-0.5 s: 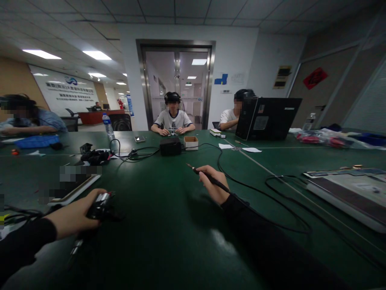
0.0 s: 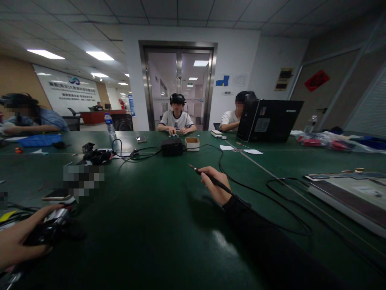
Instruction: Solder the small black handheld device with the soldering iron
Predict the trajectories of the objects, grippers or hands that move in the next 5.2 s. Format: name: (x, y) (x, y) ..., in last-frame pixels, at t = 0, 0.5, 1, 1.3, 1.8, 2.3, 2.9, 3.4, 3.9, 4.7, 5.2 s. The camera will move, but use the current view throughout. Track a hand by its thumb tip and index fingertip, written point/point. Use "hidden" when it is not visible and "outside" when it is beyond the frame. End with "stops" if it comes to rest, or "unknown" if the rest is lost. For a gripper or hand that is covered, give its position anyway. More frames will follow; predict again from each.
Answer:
small black handheld device with metal tip: (96, 214) (91, 218) (177, 186) (189, 184) stops

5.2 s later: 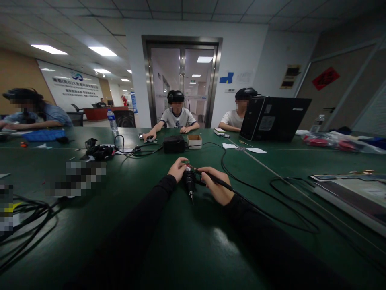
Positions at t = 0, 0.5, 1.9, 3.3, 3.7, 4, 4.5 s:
small black handheld device with metal tip: (190, 180) (189, 179) (189, 183) hidden hidden (115, 204) (182, 182)

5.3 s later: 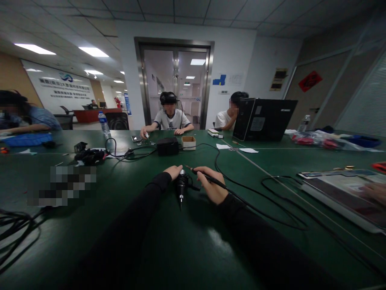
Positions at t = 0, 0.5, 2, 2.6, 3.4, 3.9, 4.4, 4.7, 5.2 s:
left hand: (182, 165)/(181, 173) (182, 169)/(180, 167) stops

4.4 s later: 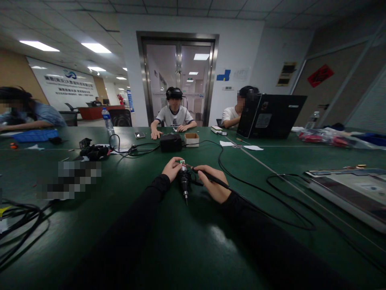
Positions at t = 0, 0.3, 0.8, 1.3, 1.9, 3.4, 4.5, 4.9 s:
small black handheld device with metal tip: (184, 180) (184, 180) (184, 180) (185, 181) (168, 185) hidden (183, 179) (184, 180)
left hand: (184, 165)/(182, 161) (184, 165)/(182, 161) (183, 165)/(183, 162) (185, 166)/(179, 164) (172, 191)/(169, 173) unknown

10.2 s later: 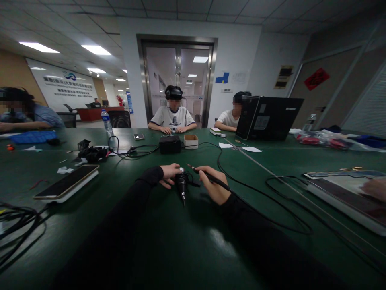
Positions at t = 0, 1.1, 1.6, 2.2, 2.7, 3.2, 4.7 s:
small black handheld device with metal tip: (182, 181) (101, 205) (105, 206) (111, 206) (182, 182) stops
left hand: (185, 173)/(181, 168) (104, 211)/(112, 188) unknown

